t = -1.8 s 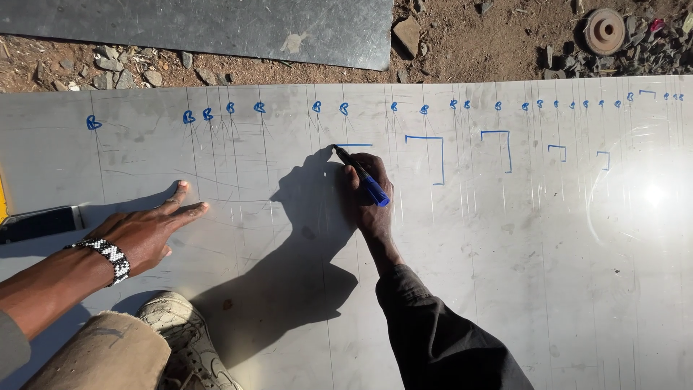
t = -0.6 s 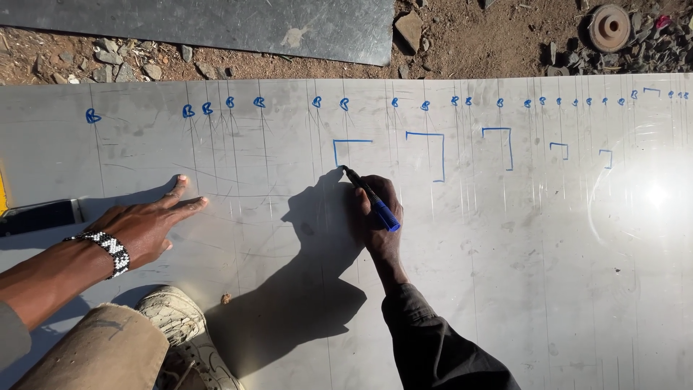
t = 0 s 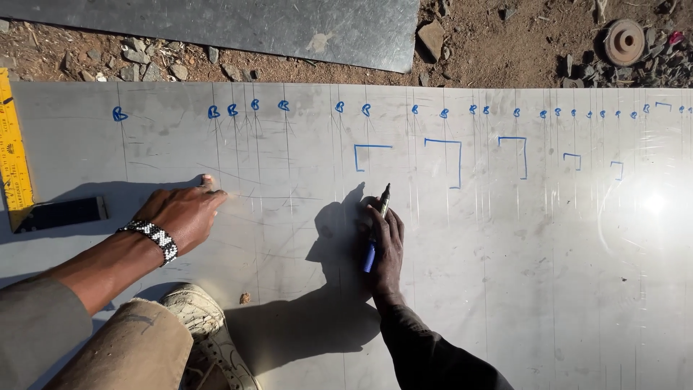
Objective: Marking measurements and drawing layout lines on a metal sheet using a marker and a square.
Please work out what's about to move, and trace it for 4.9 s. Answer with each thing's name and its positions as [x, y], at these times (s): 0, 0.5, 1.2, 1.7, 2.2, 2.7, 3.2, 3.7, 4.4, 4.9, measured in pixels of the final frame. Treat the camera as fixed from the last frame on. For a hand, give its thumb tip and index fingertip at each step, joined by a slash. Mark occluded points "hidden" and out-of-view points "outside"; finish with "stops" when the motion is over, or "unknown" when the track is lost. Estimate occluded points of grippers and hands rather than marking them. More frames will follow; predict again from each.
blue marker pen: [377, 229] [365, 222] stops
left hand: [211, 214]/[218, 207] [252, 118]/[249, 116] [190, 131]/[195, 104] [215, 158]/[224, 135] [221, 182]/[235, 189] [231, 185]/[247, 182] [236, 192]/[241, 195] [233, 193]/[242, 196] [238, 197]/[246, 195] [237, 200]/[244, 195]
right hand: [362, 227]/[370, 208] [355, 223]/[360, 206] [354, 225]/[357, 209] [351, 226]/[352, 210] [352, 230]/[352, 208] [351, 232]/[352, 209] [349, 235]/[355, 210] [354, 231]/[351, 210] [352, 231]/[351, 211] [351, 238]/[353, 210]

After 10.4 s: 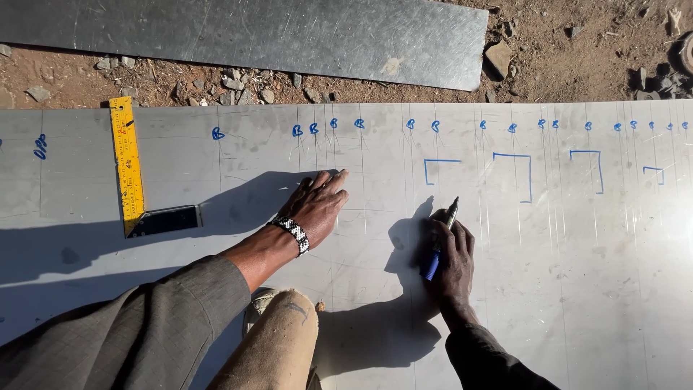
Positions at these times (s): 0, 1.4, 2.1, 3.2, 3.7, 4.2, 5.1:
left hand: [327, 205]/[332, 208] [329, 203]/[336, 202] [330, 210]/[336, 210] [329, 208]/[337, 207] [331, 218]/[338, 212] stops

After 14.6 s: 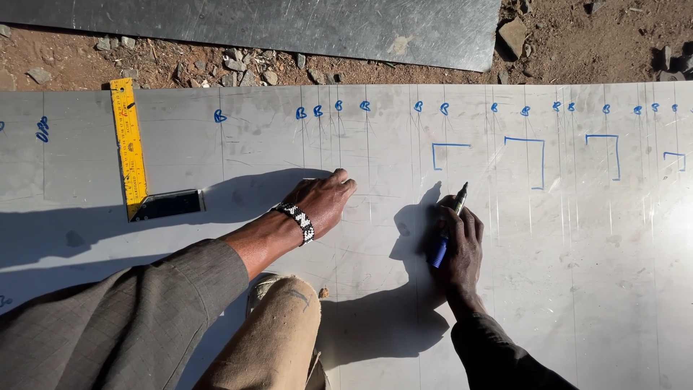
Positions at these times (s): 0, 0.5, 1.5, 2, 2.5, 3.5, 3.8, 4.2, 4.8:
left hand: [334, 201]/[342, 200] [335, 199]/[341, 200] [335, 198]/[339, 201] [334, 198]/[340, 201] [334, 197]/[340, 201] [304, 191]/[326, 179] [306, 188]/[323, 181] [309, 192]/[326, 184] [332, 196]/[330, 204]
right hand: [439, 230]/[439, 210] [438, 232]/[440, 211] [438, 232]/[439, 210] [440, 229]/[440, 211] [439, 231]/[440, 211] [431, 243]/[441, 209] [425, 245]/[438, 209] [426, 244]/[440, 210] [431, 236]/[440, 211]

